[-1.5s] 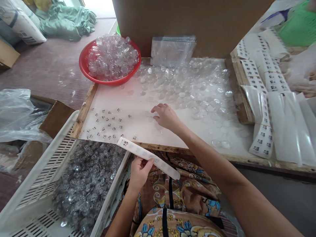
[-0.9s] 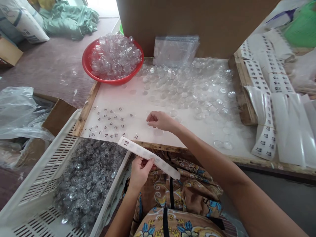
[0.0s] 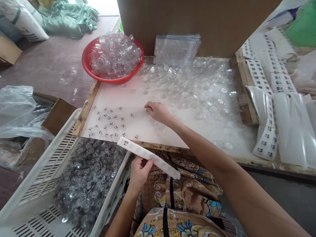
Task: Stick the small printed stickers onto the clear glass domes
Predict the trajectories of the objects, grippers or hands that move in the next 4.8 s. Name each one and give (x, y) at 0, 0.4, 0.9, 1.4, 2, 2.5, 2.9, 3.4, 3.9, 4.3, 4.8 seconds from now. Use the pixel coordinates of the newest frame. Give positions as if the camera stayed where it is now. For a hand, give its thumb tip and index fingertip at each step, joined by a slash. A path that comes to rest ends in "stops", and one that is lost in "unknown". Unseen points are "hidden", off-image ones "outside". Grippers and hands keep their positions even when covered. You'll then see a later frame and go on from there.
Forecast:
clear glass dome: hidden hidden hidden hidden hidden hidden hidden (152, 122) (151, 123) (138, 126) (135, 128)
right hand: (149, 108)/(144, 109) (161, 114)/(158, 109) (166, 110)/(162, 107) (179, 116)/(174, 114) (176, 125)/(174, 124) (137, 148)/(135, 143) (137, 145)/(135, 146) (155, 121)/(156, 121) (154, 122)/(152, 123) (140, 125)/(136, 120) (139, 154)/(137, 146)

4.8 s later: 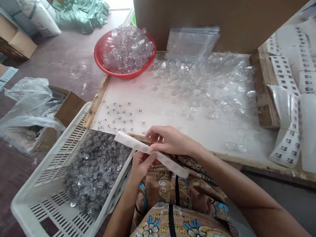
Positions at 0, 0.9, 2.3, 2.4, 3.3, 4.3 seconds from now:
white sticker strip: (152, 151) (120, 158) (126, 150) (126, 150) (123, 150) (132, 156)
left hand: (156, 154)/(157, 155) (137, 156)/(146, 173) (142, 146)/(138, 142) (142, 145)/(138, 141) (140, 144)/(136, 142) (140, 152)/(138, 149)
right hand: (148, 148)/(146, 141) (154, 148)/(155, 152) (161, 140)/(158, 140) (161, 140)/(157, 139) (158, 138)/(155, 140) unknown

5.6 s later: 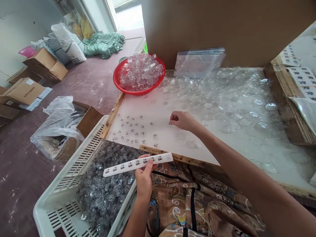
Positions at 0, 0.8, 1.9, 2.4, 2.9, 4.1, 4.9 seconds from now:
white sticker strip: (138, 163) (136, 162) (142, 161) (139, 161) (147, 159) (148, 159) (151, 161)
clear glass dome: hidden hidden (177, 125) (165, 119) stops
left hand: (151, 160)/(148, 156) (152, 158)/(149, 154) (155, 158)/(152, 154) (154, 158)/(154, 153) (152, 157)/(155, 154) (149, 156)/(153, 148) (150, 158)/(155, 152)
right hand: (172, 122)/(173, 122) (161, 152)/(160, 153) (179, 123)/(177, 124) (161, 154)/(159, 154) (181, 134)/(182, 136) (159, 157)/(157, 159) (178, 140)/(175, 140)

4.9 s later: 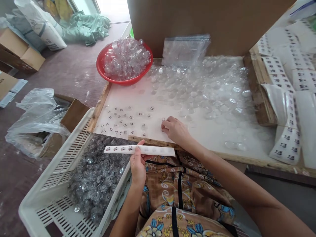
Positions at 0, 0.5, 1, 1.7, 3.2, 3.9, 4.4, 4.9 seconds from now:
white sticker strip: (139, 150) (138, 149) (144, 150) (150, 150) (156, 153) (155, 153) (157, 152) (161, 150)
left hand: (137, 147)/(143, 142) (141, 147)/(142, 138) (138, 148)/(143, 143) (142, 147)/(146, 142) (142, 148)/(148, 142) (142, 148)/(145, 142) (158, 154)/(157, 153) (162, 151)/(159, 145)
right hand: (165, 128)/(163, 129) (146, 148)/(145, 146) (151, 151)/(148, 151) (183, 130)/(183, 132) (189, 123)/(188, 124) (159, 129)/(157, 128) (150, 146)/(149, 147) (153, 147)/(154, 145)

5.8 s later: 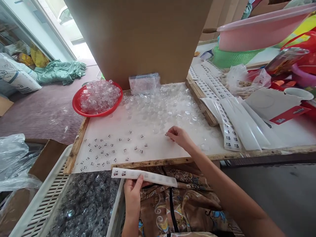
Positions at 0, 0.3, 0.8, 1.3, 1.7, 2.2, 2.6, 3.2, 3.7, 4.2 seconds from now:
right hand: (166, 132)/(169, 135) (169, 133)/(170, 133) (169, 138)/(166, 133) (174, 134)/(173, 130) (170, 134)/(171, 135) (171, 136)/(169, 136) (151, 140)/(149, 135) (165, 130)/(162, 130) (171, 133)/(169, 134) (169, 141)/(165, 134)

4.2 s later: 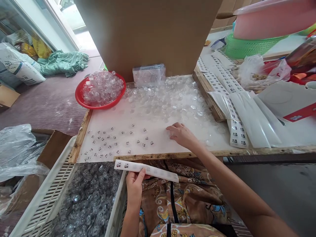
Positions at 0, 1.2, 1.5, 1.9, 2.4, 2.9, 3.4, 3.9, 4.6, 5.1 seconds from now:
white sticker strip: (146, 170) (146, 169) (146, 169) (145, 170) (146, 170) (147, 168) (154, 172) (151, 170) stops
left hand: (144, 168)/(144, 168) (145, 168)/(144, 166) (144, 168)/(143, 167) (143, 168)/(143, 167) (145, 168)/(144, 167) (145, 166)/(145, 165) (153, 169)/(151, 165) (149, 167)/(150, 164) (151, 169)/(150, 167) (150, 168)/(149, 168)
right hand: (172, 135)/(168, 129) (169, 128)/(166, 123) (165, 131)/(163, 126) (169, 137)/(167, 133) (164, 137)/(160, 136) (178, 137)/(177, 136) (141, 164)/(140, 161) (137, 163)/(136, 161) (153, 143)/(155, 145) (166, 133)/(167, 135)

